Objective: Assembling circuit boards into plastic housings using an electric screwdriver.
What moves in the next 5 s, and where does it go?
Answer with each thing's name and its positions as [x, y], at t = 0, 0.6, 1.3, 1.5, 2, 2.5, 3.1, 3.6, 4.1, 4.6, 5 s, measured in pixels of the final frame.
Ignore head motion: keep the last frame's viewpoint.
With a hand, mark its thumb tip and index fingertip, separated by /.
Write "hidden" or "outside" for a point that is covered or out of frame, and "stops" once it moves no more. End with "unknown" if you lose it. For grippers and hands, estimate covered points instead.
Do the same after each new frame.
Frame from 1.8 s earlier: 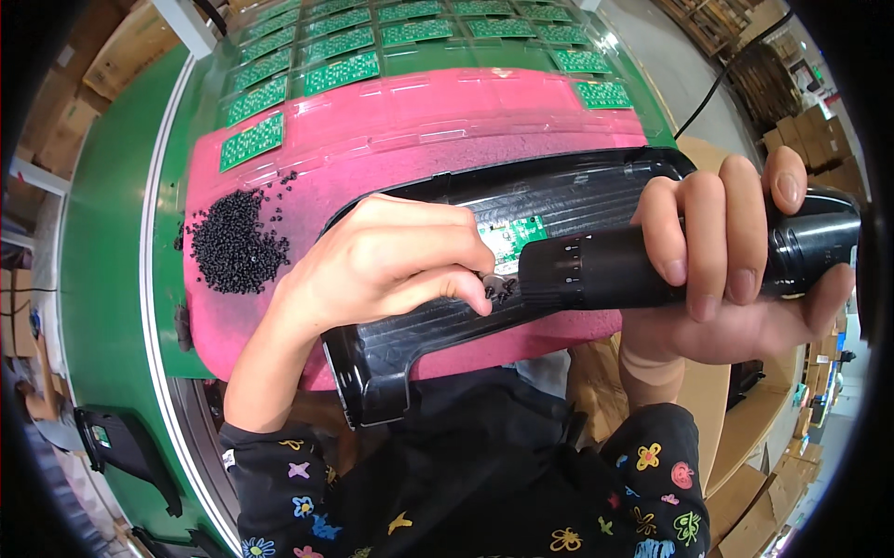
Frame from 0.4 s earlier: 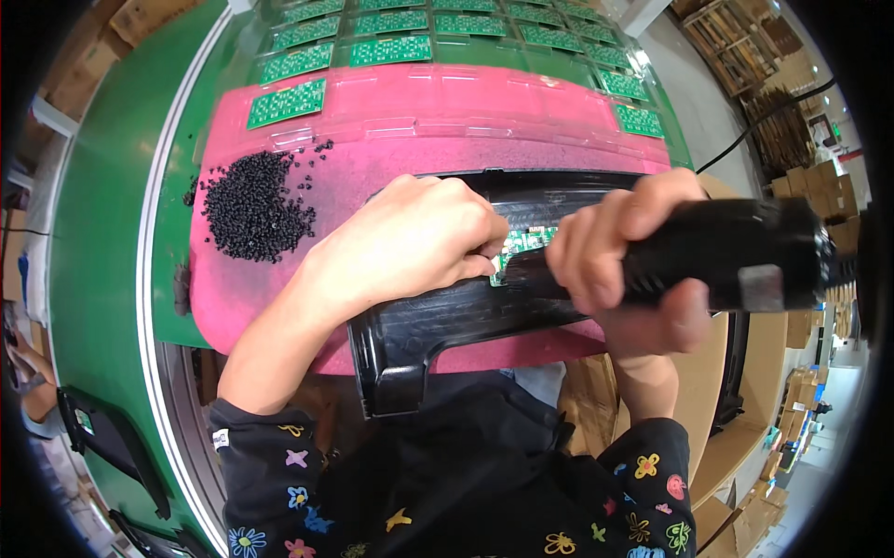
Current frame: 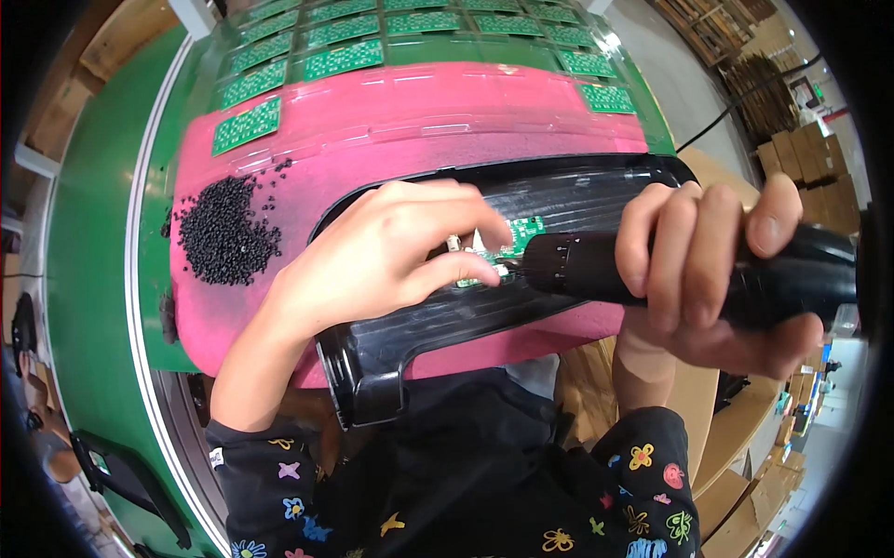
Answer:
black electric screwdriver: [691, 269] [691, 214] [656, 162] [624, 123] [593, 118] stops
black plastic housing: [510, 265] [510, 265] [508, 262] [512, 274] [578, 223] hidden hidden hidden [81, 404] stops
black plastic housing: hidden hidden hidden hidden [737, 315] [737, 315] [723, 306] [810, 368] [654, 306] [517, 257] [513, 256]
green circuit board: [503, 251] [503, 251] [498, 253] [503, 269] [491, 276] hidden hidden hidden [85, 411] stops
left hand: [487, 289]/[491, 238] [410, 183]/[381, 120] [419, 207]/[427, 165] [413, 219]/[408, 194] [314, 251]/[321, 230] [80, 283]/[53, 256] [97, 229]/[81, 214] [599, 394]/[637, 341] [539, 378]/[548, 314] [359, 218]/[342, 186] [435, 196]/[419, 178]
right hand: [808, 378]/[773, 234] [740, 216]/[673, 168] [683, 114]/[650, 114] [672, 126]/[654, 122] [738, 258]/[746, 249] [672, 320]/[691, 315] [710, 338]/[715, 335] unknown

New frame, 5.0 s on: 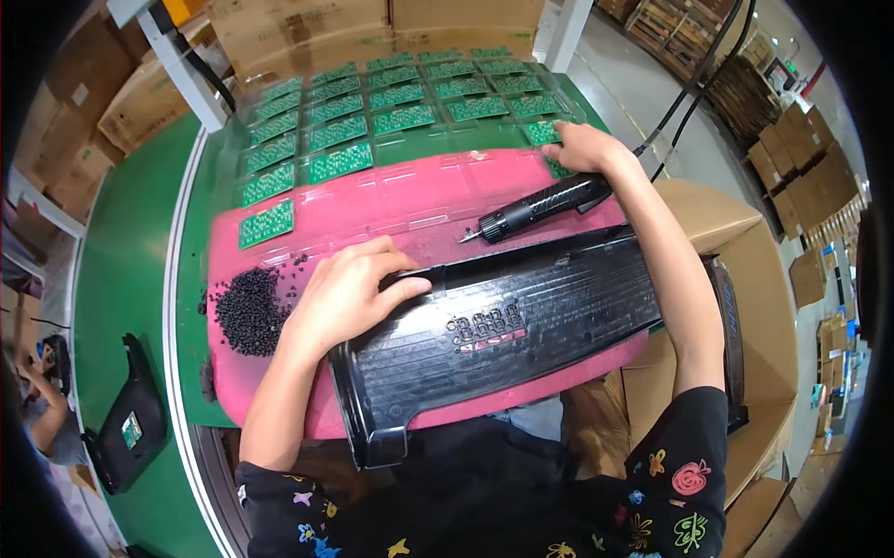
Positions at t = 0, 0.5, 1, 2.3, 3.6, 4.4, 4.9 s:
black electric screwdriver: [552, 204] [552, 204] [552, 204] [552, 204] [552, 204] [507, 168] [532, 167]
green circuit board: [557, 165] [567, 145] [440, 223] [491, 331] [467, 320] stops
left hand: [422, 283]/[409, 269] [423, 274]/[410, 262] [452, 346]/[448, 223] [434, 370]/[465, 309] [353, 241]/[343, 234] [295, 255]/[281, 242] [281, 258]/[273, 248]
right hand: [554, 157]/[558, 137] [581, 132]/[577, 125] [464, 163]/[431, 169] [540, 357]/[531, 290] [568, 272]/[586, 218] [539, 134]/[571, 87] [548, 138]/[520, 101]

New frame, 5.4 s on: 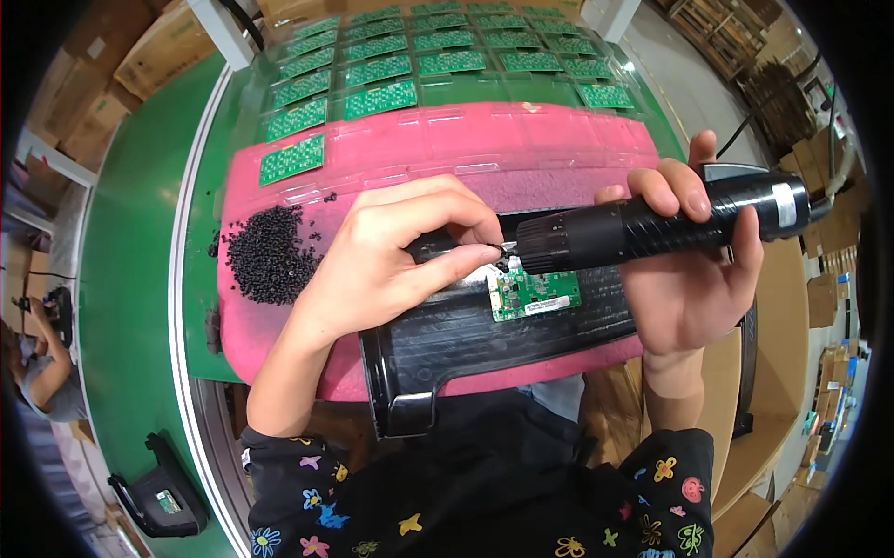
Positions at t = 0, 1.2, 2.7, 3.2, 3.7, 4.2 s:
black electric screwdriver: [659, 223] [715, 265] [669, 219] [655, 269] [645, 248] [644, 248]
left hand: [486, 256]/[487, 235] [482, 263]/[485, 254] [484, 314]/[487, 294] [512, 312]/[517, 291] [497, 282]/[498, 262] [489, 279]/[491, 260]
right hand: [751, 213]/[698, 126] [777, 275]/[721, 185] [687, 211]/[640, 181] [798, 267]/[747, 214] [773, 249]/[697, 187] [778, 257]/[712, 197]

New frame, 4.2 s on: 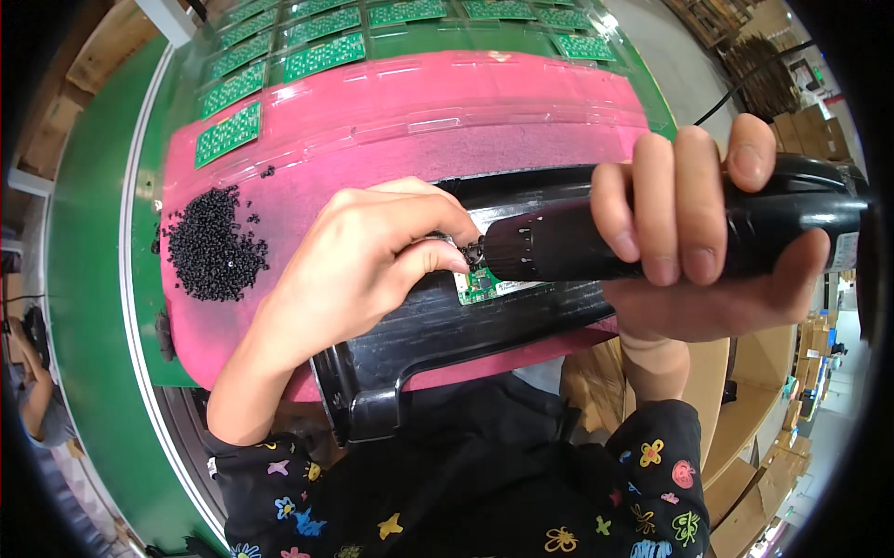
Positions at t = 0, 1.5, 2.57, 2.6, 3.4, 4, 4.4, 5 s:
black electric screwdriver: [664, 230] [619, 177] [645, 284] [643, 289] [677, 320] [726, 295] [714, 239] [709, 217]
left hand: [452, 257]/[454, 233] [427, 239]/[425, 222] [459, 253]/[464, 239] [459, 251]/[463, 237] [473, 289]/[472, 266] [476, 332]/[492, 206] [363, 206]/[337, 130] [410, 206]/[407, 174]
right hand: [827, 261]/[759, 169] [577, 193]/[534, 135] [694, 366]/[605, 245] [678, 378]/[595, 251] [814, 425]/[785, 289] [821, 334]/[773, 241] [759, 237]/[695, 191] [738, 234]/[673, 192]

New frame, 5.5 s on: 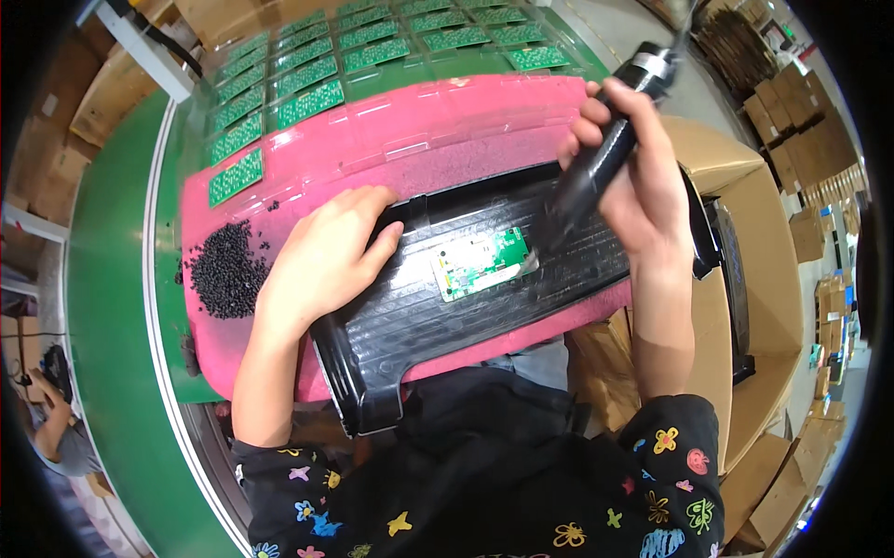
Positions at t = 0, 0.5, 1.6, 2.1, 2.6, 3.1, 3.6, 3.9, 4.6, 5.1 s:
black electric screwdriver: [603, 146] [530, 115] stops
black plastic housing: [496, 272] [513, 247] [110, 378] [104, 396] stops
black plastic housing: hidden [763, 306] [698, 271] [765, 214] [515, 257] [494, 252] [480, 267] stops
green circuit board: [483, 262] [465, 264] [113, 393] stops
green circuit board: [310, 105] [310, 105] [310, 105] [310, 105] [310, 105] [310, 110] [371, 81] [457, 161] [464, 264] [473, 251]
left hand: [393, 228]/[384, 205] [374, 229]/[366, 216] [124, 382]/[126, 380] [110, 295]/[87, 288] [418, 217]/[396, 191] [383, 214]/[356, 209] [365, 186]/[323, 117] [404, 232]/[378, 157] [416, 298]/[406, 240] [407, 260]/[396, 221]
right hand: [615, 89]/[591, 98] outside [733, 301]/[735, 295] [804, 243]/[792, 230] [594, 313]/[589, 300] [336, 114]/[297, 83] [353, 118]/outside [483, 186]/[483, 78] [516, 259]/[502, 204] [533, 236]/[514, 184]

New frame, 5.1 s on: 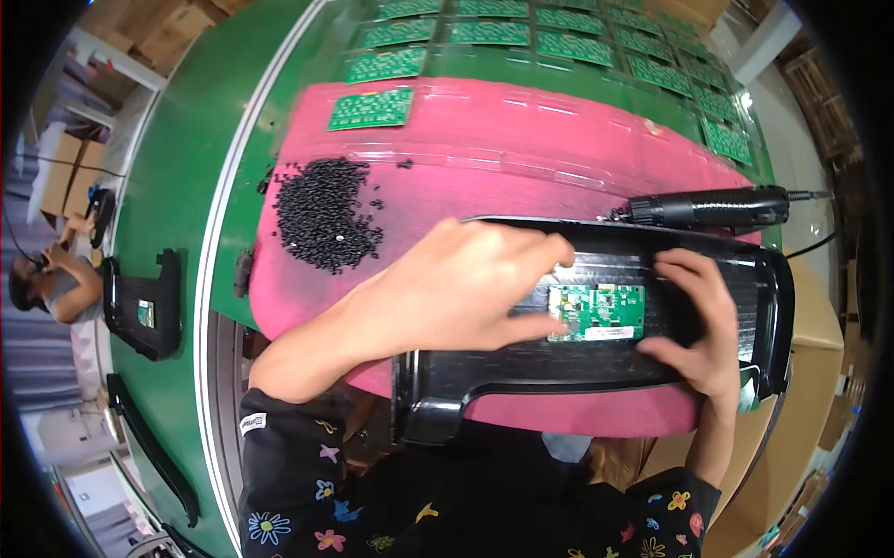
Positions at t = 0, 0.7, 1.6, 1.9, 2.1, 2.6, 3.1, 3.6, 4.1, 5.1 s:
black electric screwdriver: [710, 208] [721, 171] [773, 249] [761, 251] [759, 244] [767, 220] [797, 204] [773, 198] [790, 204] [782, 197]
left hand: [545, 303]/[555, 259] [420, 155]/[389, 156] [548, 234]/[537, 224] [562, 269]/[563, 250] [563, 270]/[568, 248] [576, 263]/[579, 243] [571, 261]/[570, 243] [565, 267]/[572, 252] [565, 297]/[580, 272] [572, 245]/[565, 236]
right hand: [659, 331]/[674, 277] [772, 165]/[812, 138] [860, 268]/[838, 197] [856, 316]/[844, 243] [851, 331]/[844, 257] [851, 331]/[847, 252] unknown

